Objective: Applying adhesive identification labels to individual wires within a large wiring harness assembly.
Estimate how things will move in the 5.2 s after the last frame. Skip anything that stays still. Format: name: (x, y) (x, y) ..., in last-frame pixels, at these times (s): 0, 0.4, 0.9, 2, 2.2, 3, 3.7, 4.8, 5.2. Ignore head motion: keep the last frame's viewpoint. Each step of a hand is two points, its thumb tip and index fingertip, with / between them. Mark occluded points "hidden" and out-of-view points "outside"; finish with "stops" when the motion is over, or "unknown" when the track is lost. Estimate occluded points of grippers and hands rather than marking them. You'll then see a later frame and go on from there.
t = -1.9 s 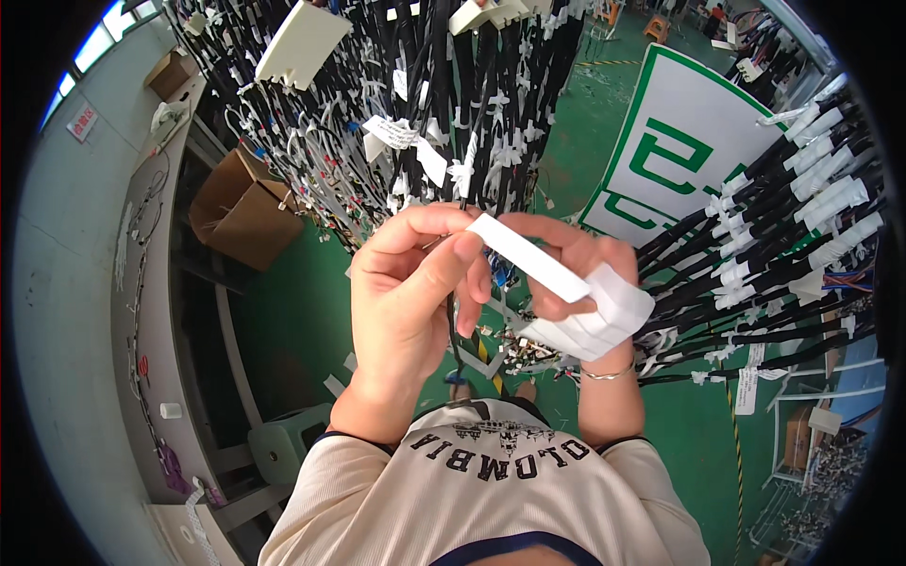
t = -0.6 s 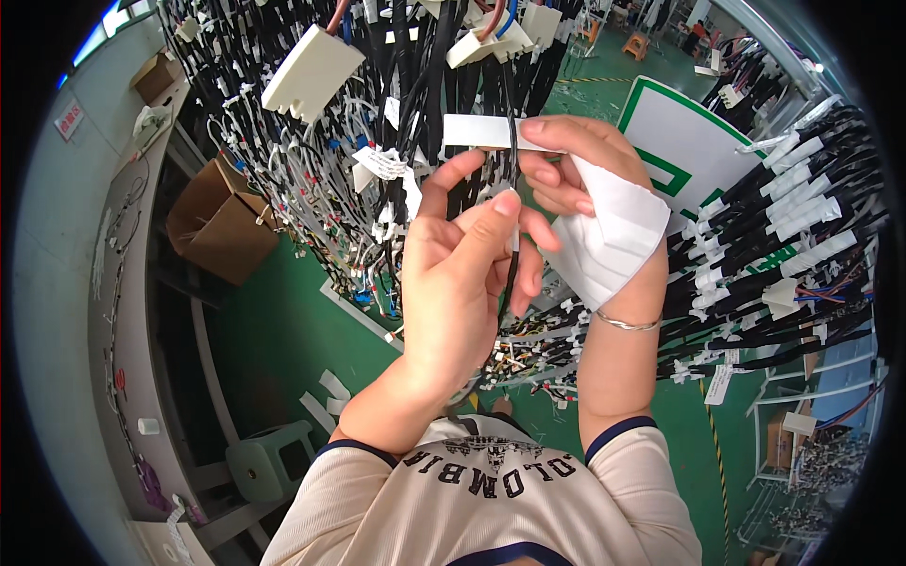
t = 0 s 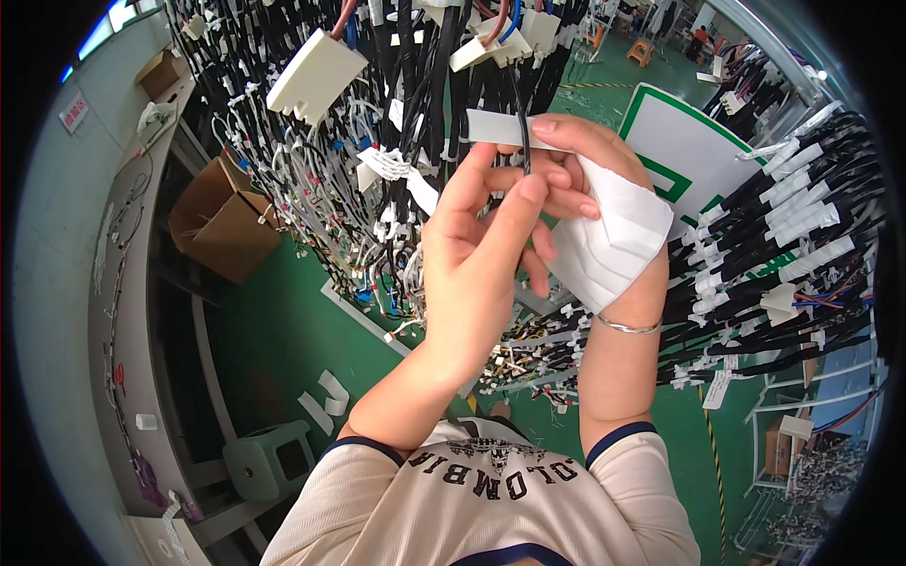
white label backing sheet: (614, 238) (617, 251) (619, 261) (588, 298) (568, 302) (529, 302) (546, 255) (544, 266) (607, 388)
white adhesive label: (507, 129) (520, 138) (525, 141) hidden hidden hidden hidden hidden hidden
white adhesive label: hidden hidden hidden hidden hidden hidden hidden (536, 244) (529, 264)
black wire with blue connector: (525, 163) (504, 155) (497, 115) hidden hidden hidden hidden hidden hidden
left hand: (526, 182)/(509, 136) (509, 170)/(500, 139) (497, 192)/(490, 123) (330, 221)/(338, 204) (463, 338)/(391, 297) (480, 235)/(484, 225) (554, 281)/(557, 251) (489, 250)/(494, 231) (465, 248)/(472, 230)
right hand: (570, 132)/(549, 154) (555, 130)/(554, 175) (559, 143)/(539, 172) (610, 158)/(572, 194) (609, 170)/(576, 210) (566, 280)/(555, 270) (563, 280)/(571, 263) (584, 266)/(583, 254) (579, 322)/(522, 244)

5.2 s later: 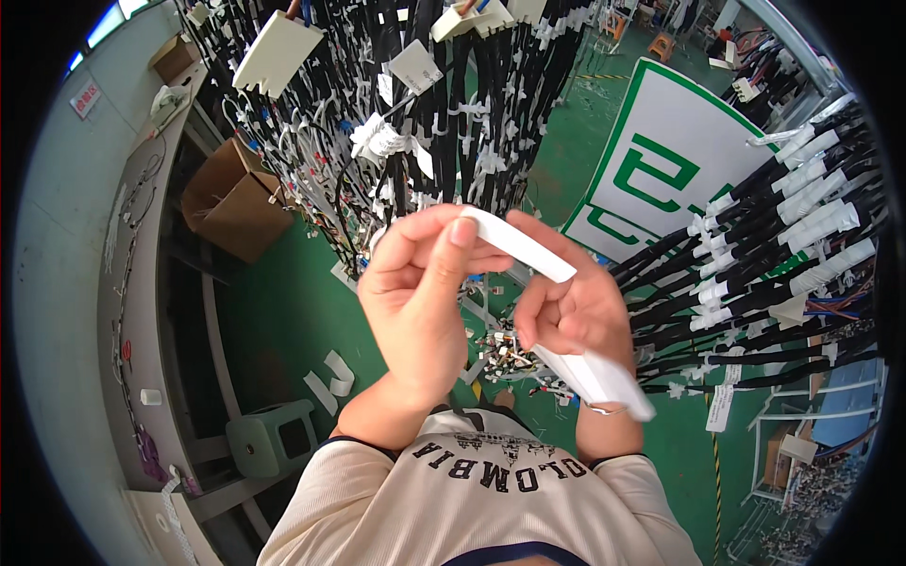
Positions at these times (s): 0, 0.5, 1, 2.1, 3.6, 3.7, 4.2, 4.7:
white label backing sheet: (597, 379) (592, 357) (588, 289) (614, 258) (570, 278) (539, 264) (614, 300) (506, 309)
white adhesive label: (518, 243) (577, 212) (515, 149) (506, 139) (538, 159) (541, 154) (406, 135) (338, 98)
black wire with blue connector: hidden hidden (497, 186) (512, 163) (506, 111) (506, 114) (321, 221) hidden
left hand: (452, 224)/(461, 206) (499, 214)/(473, 146) (481, 186)/(504, 171) (503, 187)/(504, 144) (503, 197)/(494, 121) (511, 201)/(497, 129) (307, 349)/(329, 358) (287, 231)/(292, 202)
right hand: (570, 307)/(518, 225) (622, 243)/(577, 248) (584, 166)/(557, 164) (579, 170)/(538, 157) (546, 170)/(530, 197) (535, 170)/(529, 195) (643, 191)/(602, 203) (507, 245)/(492, 230)

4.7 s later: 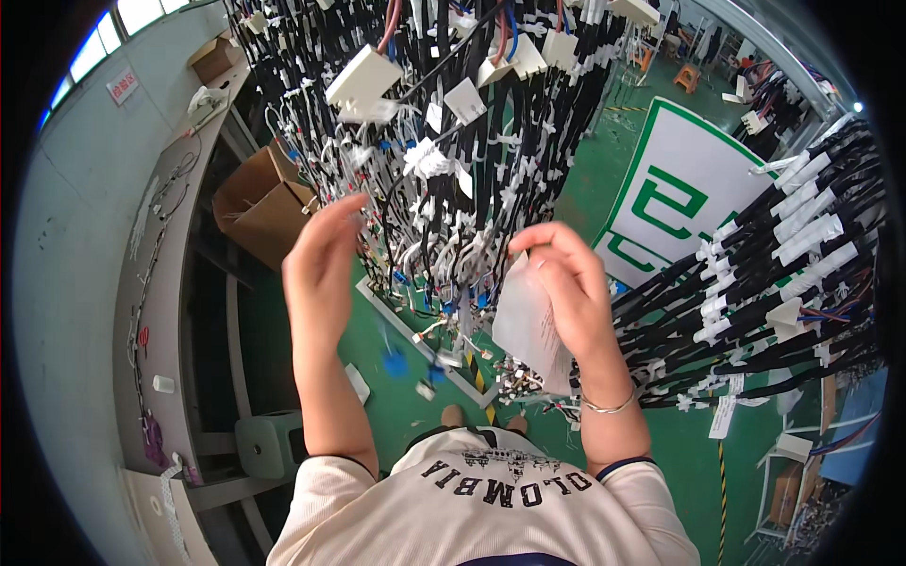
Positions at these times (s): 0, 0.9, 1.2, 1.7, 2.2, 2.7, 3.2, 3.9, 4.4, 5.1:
white label backing sheet: (529, 320) (559, 271) (562, 285) (588, 280) (571, 275) (564, 271) (598, 401) (653, 349) (616, 232) (621, 213)
white adhesive label: hidden hidden hidden hidden hidden (529, 250) (539, 276) (612, 246) (533, 160) (526, 145)
black wire with blue connector: hidden hidden hidden hidden hidden hidden hidden hidden (517, 212) (539, 210)
left hand: (337, 231)/(345, 206) (564, 301)/(572, 269) (534, 273)/(527, 243) (574, 294)/(585, 268) (552, 279)/(563, 259) (503, 257)/(508, 242) (489, 261)/(505, 248) (545, 204)/(524, 170) (509, 200)/(533, 195) (531, 205)/(547, 198)
right hand: (534, 262)/(522, 248) (574, 309)/(585, 293) (598, 294)/(589, 285) (587, 303)/(593, 284) (589, 295)/(591, 280) (594, 291)/(596, 280) (565, 357)/(534, 263) (657, 265)/(607, 291) (604, 174)/(568, 191) (616, 155)/(575, 196)

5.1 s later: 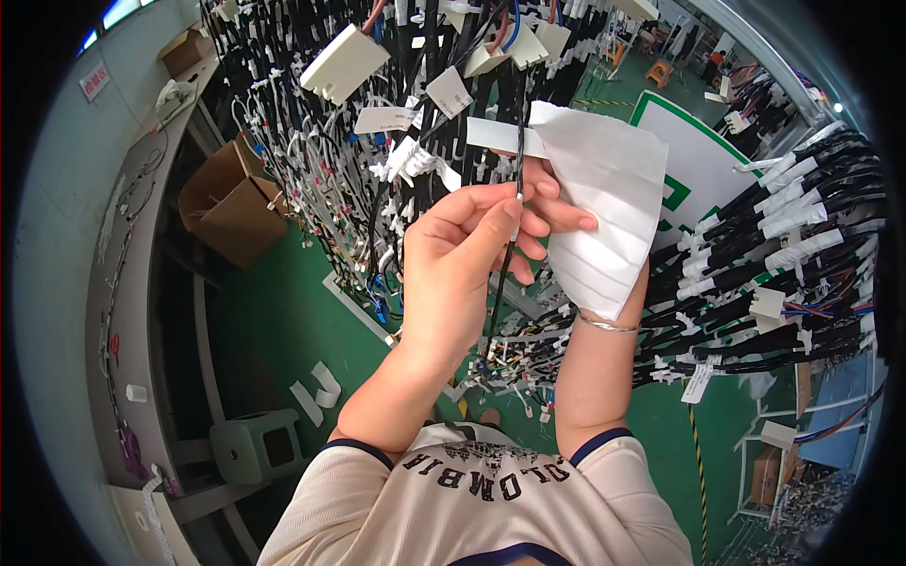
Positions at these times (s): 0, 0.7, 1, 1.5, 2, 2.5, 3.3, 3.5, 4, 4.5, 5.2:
white label backing sheet: (603, 209) (591, 264) (564, 243) (533, 204) (534, 250) (528, 308) (482, 244) (459, 235) (476, 221) (522, 204) (530, 234)
white adhesive label: (504, 137) (527, 146) (528, 143) (542, 140) (474, 123) (527, 138) stops
black wire with blue connector: (517, 205) (499, 160) (504, 128) (503, 132) (415, 139) (449, 166) hidden hidden hidden hidden hidden
black harness wire: hidden hidden hidden hidden hidden (531, 230) (531, 172) (529, 167) (547, 176) (572, 176) (570, 175)
left hand: (509, 201)/(525, 193) (496, 182)/(489, 139) (492, 196)/(499, 131) (495, 210)/(511, 177) (380, 210)/(401, 160) (508, 228)/(493, 210) (477, 272)/(399, 191) (425, 247)/(352, 182) (434, 230)/(387, 206) (517, 247)/(534, 222) (523, 247)/(531, 224)
right hand: (599, 149)/(556, 191) (561, 161)/(528, 174) (551, 160)/(526, 181) (540, 154)/(531, 184) (547, 196)/(540, 169) (521, 261)/(549, 231) (520, 211)/(507, 184) (520, 224)/(498, 193) (526, 252)/(518, 235) (543, 255)/(545, 237) (535, 255)/(540, 241)

